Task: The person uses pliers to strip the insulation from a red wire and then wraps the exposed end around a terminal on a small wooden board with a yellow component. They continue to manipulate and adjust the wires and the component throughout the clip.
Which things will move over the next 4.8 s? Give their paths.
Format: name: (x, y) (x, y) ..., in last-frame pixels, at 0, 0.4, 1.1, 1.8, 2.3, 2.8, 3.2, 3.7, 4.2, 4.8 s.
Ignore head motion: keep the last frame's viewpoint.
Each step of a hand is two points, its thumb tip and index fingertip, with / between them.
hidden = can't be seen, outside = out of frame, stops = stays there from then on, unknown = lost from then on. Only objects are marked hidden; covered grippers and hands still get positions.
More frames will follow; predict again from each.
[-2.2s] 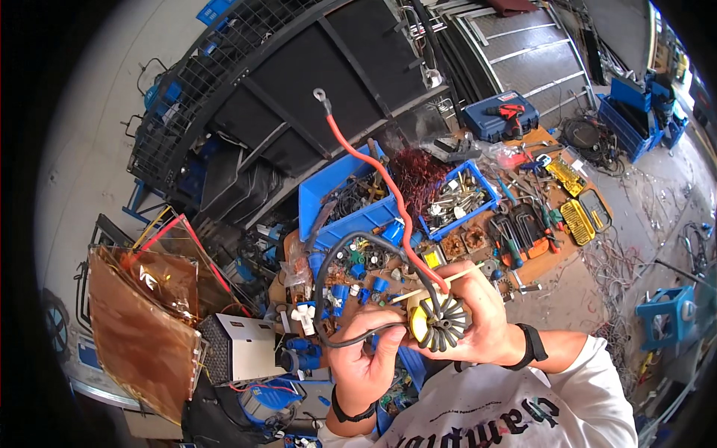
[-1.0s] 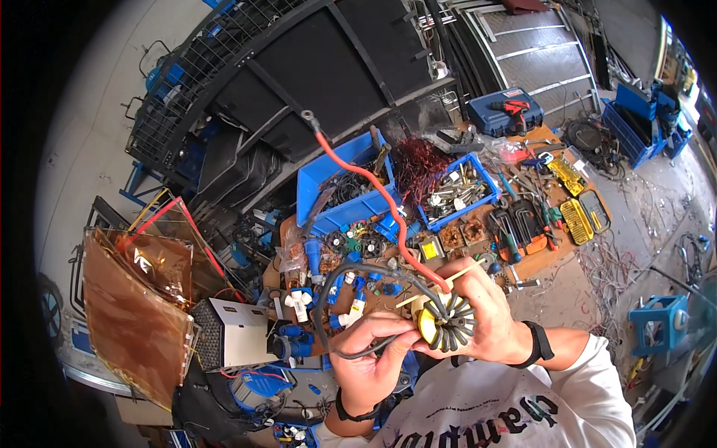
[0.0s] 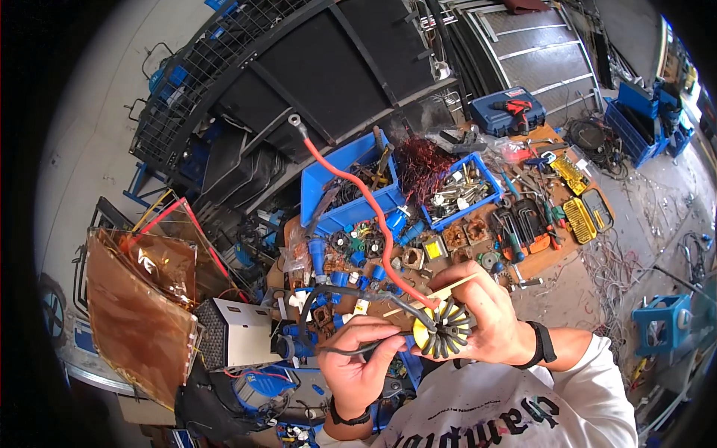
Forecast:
yellow toroidal coil on a small board with red and black wires: (440, 328) (442, 333) (439, 329) (442, 324) (445, 315) (458, 317) (454, 321) (438, 330) (409, 334) (419, 321)
left hand: (401, 336)/(391, 329) (406, 337)/(396, 332) (413, 338)/(401, 330) (400, 341)/(414, 335) (409, 333)/(411, 326) (406, 371)/(369, 315) (397, 350)/(427, 272) (422, 322)/(435, 254) (370, 329)/(408, 271) (356, 344)/(403, 275)
right hand: (422, 347)/(450, 301) (427, 350)/(451, 307) (423, 355)/(448, 305) (427, 348)/(453, 304) (431, 342)/(457, 294) (438, 332)/(455, 285) (428, 338)/(447, 288) (426, 340)/(434, 287) (427, 368)/(432, 292) (404, 359)/(429, 264)

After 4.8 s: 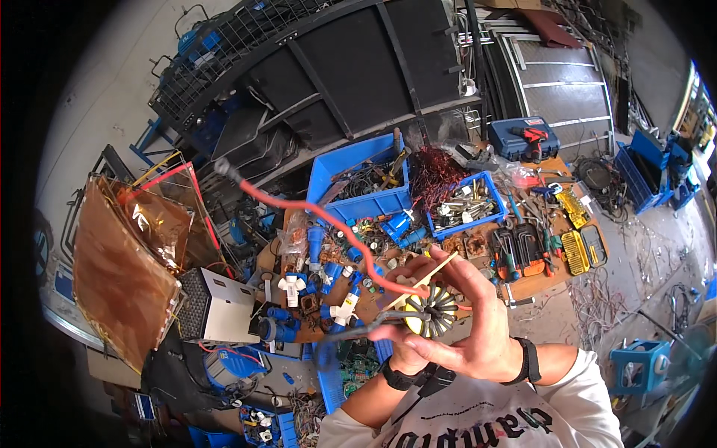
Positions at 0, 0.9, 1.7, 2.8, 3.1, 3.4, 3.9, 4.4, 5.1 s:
left hand: (362, 326)/(415, 266) (343, 312)/(406, 258) (347, 303)/(408, 267) (346, 300)/(411, 268) (344, 306)/(388, 268) (350, 304)/(394, 283) (346, 311)/(389, 283) (348, 309)/(408, 282) (354, 311)/(411, 284)
right hand: (409, 346)/(453, 253) (404, 345)/(441, 255) (407, 341)/(454, 292) (418, 345)/(453, 291) (438, 329)/(458, 305) (444, 324)/(455, 311) (450, 330)/(446, 317) (457, 343)/(450, 326) (458, 324)/(457, 315)

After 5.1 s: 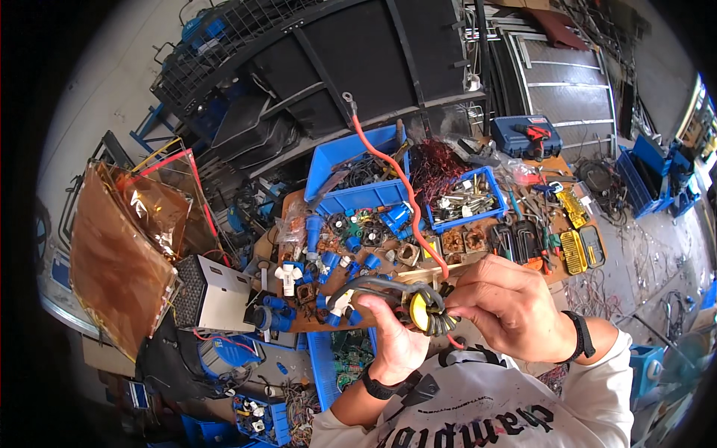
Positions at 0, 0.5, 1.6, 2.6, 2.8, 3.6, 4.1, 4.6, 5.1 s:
yellow toroidal coil on a small board with red and black wires: (429, 308) (434, 302) (430, 306) (423, 299) (415, 293) (420, 297) (416, 297) (411, 291) (437, 280)
left hand: (353, 299)/(411, 273) (357, 290)/(409, 265) (358, 296)/(404, 271) (364, 291)/(394, 284) (357, 289)/(391, 274) (354, 288)/(390, 273) (355, 289)/(383, 277) (357, 287)/(398, 273) (378, 287)/(403, 277)
right hand: (459, 314)/(459, 304) (462, 309)/(456, 299) (457, 311)/(461, 304) (448, 304)/(450, 293) (448, 306)/(447, 293) (451, 308)/(441, 295) (441, 311)/(432, 301) (437, 316)/(431, 281) (414, 316)/(441, 245)

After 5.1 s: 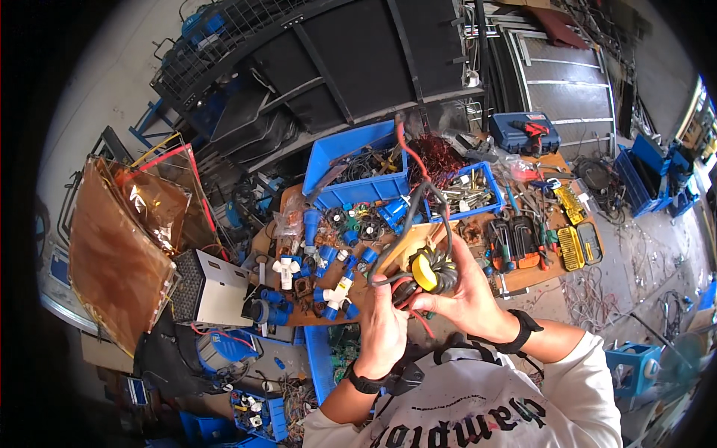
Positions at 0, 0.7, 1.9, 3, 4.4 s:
left hand: (372, 277)/(398, 268) (407, 270)/(404, 287) (367, 257)/(394, 265) (402, 271)/(403, 290) (403, 271)/(413, 288)
right hand: (408, 305)/(435, 235) (412, 301)/(447, 231) (404, 294)/(429, 221) (414, 305)/(447, 232) (423, 301)/(477, 221)

